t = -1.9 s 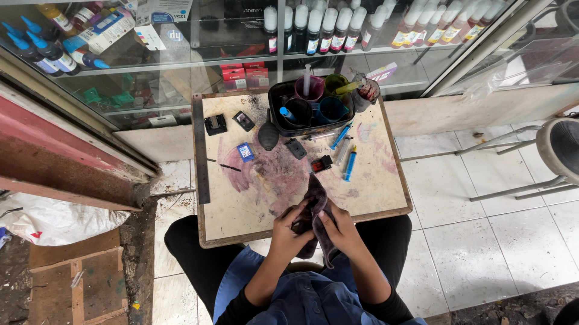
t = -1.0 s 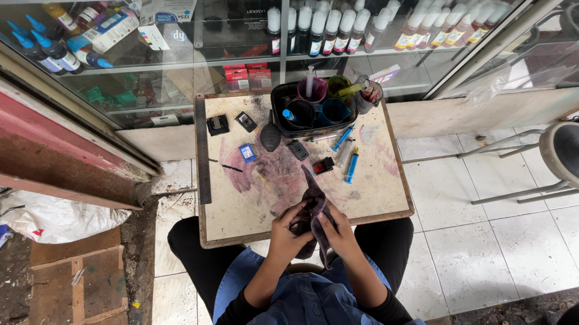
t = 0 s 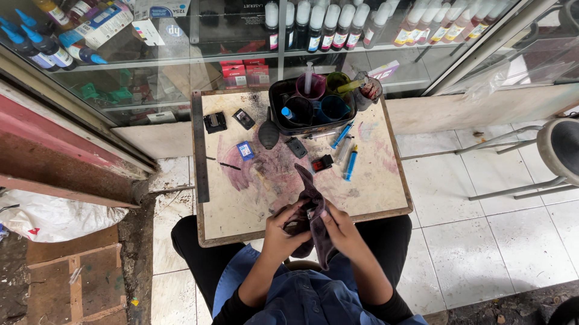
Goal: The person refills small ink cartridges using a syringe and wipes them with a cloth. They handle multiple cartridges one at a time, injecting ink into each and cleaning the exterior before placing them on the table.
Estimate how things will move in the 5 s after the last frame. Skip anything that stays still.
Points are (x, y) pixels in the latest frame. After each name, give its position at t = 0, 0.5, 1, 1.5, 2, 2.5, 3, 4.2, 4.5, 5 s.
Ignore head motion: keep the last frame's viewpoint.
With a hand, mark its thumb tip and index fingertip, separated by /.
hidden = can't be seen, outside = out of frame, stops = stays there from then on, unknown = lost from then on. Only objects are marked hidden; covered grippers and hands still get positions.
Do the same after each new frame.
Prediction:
dark purple cloth: (315, 215) (347, 210) (320, 204) (308, 208) (304, 212) (317, 220) (322, 229) (310, 200) (297, 201) (285, 226)
black ink cartridge with white label: (299, 219) (285, 202) (260, 195) (257, 193) (249, 190) (236, 198) (232, 201) (247, 195) (247, 194) (239, 194)
left hand: (318, 231)/(305, 201) (293, 219)/(276, 193) (269, 210)/(248, 188) (266, 207)/(246, 185) (259, 203)/(238, 181) (245, 209)/(223, 190) (245, 212)/(219, 192) (257, 207)/(236, 186) (257, 206)/(235, 186) (248, 205)/(226, 186)
right hand: (323, 212)/(312, 197) (371, 192)/(372, 178) (293, 221)/(298, 195) (279, 222)/(282, 196) (277, 229)/(281, 221) (296, 234)/(301, 228) (340, 194)/(338, 199) (282, 228)/(286, 200) (276, 236)/(274, 206) (276, 234)/(279, 233)

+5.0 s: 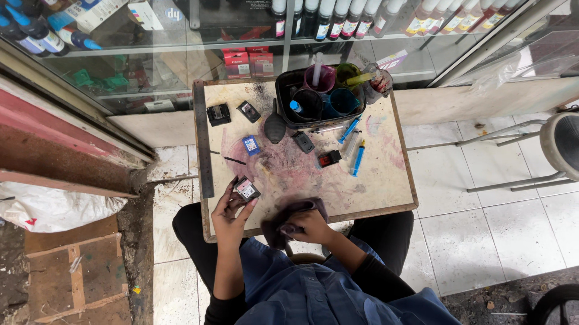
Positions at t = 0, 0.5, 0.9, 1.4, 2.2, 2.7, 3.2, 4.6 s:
dark purple cloth: (291, 222) (328, 229) (307, 196) (307, 249) (381, 184) (376, 181) (383, 179) (375, 183)
black ink cartridge with white label: (246, 190) (249, 191) (246, 191) (227, 184) (226, 138) stops
black ink cartridge: (303, 142) (303, 142) (303, 142) (303, 142) (303, 142) (303, 142) (303, 142) (297, 179)
left hand: (256, 201)/(233, 182) (260, 202)/(237, 182) (255, 203)/(232, 185) (236, 193)/(213, 179) (233, 151)/(216, 132) (255, 163)/(242, 135) (254, 159)/(241, 139) (296, 207)/(262, 169)
right hand: (283, 230)/(286, 229) (317, 219)/(324, 229) (299, 220)/(292, 206) (295, 249)/(300, 248) (388, 175)/(407, 175) (384, 187)/(401, 179) (346, 175)/(351, 169) (309, 181)/(302, 178)

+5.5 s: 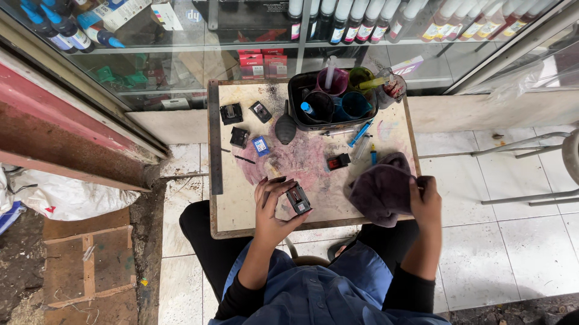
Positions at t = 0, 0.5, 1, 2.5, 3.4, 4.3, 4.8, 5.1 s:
dark purple cloth: (382, 190) (360, 204) (359, 212) (352, 207) (347, 208) (349, 209) (341, 207) (341, 207)
black ink cartridge: (298, 199) (316, 209) (316, 208) (306, 209) (296, 197) (289, 193) (306, 206) (288, 195)
blue syringe with yellow tip: (374, 155) (374, 155) (374, 155) (374, 155) (374, 155) (374, 155) (381, 197) (401, 184)
left hand: (310, 211)/(293, 190) (328, 218)/(317, 194) (323, 218)/(319, 198) (318, 211)/(309, 196) (305, 204)/(290, 186) (295, 201)/(287, 182) (314, 219)/(300, 195) (300, 207)/(278, 187)
right hand: (412, 179)/(418, 182) (331, 223)/(343, 210) (317, 219)/(318, 215) (319, 199)/(314, 191) (321, 195)/(323, 188) (308, 204)/(307, 202) (392, 192)/(403, 205) (398, 186)/(395, 189)

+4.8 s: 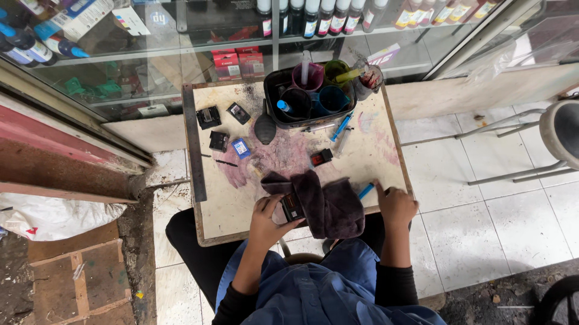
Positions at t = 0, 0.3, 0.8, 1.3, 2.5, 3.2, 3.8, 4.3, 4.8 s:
dark purple cloth: (326, 206) (326, 206) (304, 196) (304, 201) (309, 200) stops
black ink cartridge: (289, 208) (270, 198) (244, 195) (236, 201) (241, 200) (242, 204) (242, 203) (247, 204) (264, 189)
blue syringe with yellow tip: (365, 190) (384, 176) (314, 199) (286, 170) (294, 171) stops
blue syringe with round plunger top: (283, 106) (283, 106) (283, 106) (283, 106) (301, 102) (299, 99) (286, 96) stops
clear syringe with magenta stains: (305, 68) (305, 68) (305, 68) (305, 68) (305, 68) (305, 68) (305, 68) (302, 67) (315, 61)
left hand: (299, 219)/(283, 196) (284, 209)/(260, 190) (258, 206)/(225, 193) (218, 206)/(239, 185) (228, 208)/(241, 188) (225, 209)/(244, 191) (227, 209)/(243, 192) (232, 209)/(248, 192) (274, 198)/(259, 180)
right hand: (376, 184)/(388, 196) (382, 178)/(379, 181) (319, 199)/(321, 185) (289, 181)/(298, 167) (302, 98)/(312, 94) (305, 94)/(315, 90) (308, 86)/(321, 80) (305, 54)/(315, 47) (324, 46)/(331, 43)

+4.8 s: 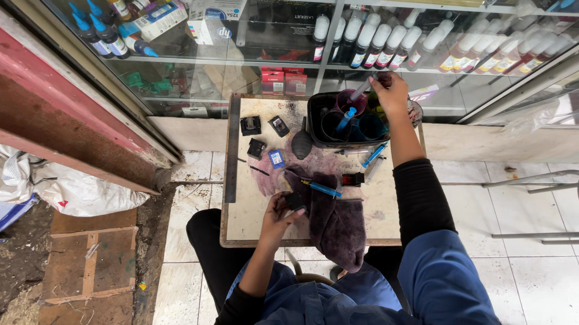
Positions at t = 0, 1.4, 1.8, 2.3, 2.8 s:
black ink cartridge: (293, 201) (305, 207) stops
clear syringe with magenta stains: (360, 89) (359, 93) (357, 97) (356, 95) (379, 91)
left hand: (302, 211)/(288, 192) (370, 103)/(359, 102) (362, 105)/(354, 108) (366, 103)/(355, 106) (315, 145)/(308, 134)
right hand: (371, 77)/(378, 75) (360, 92)/(364, 91) (362, 95)/(367, 91) (364, 93)/(370, 88) (388, 81)/(390, 85)

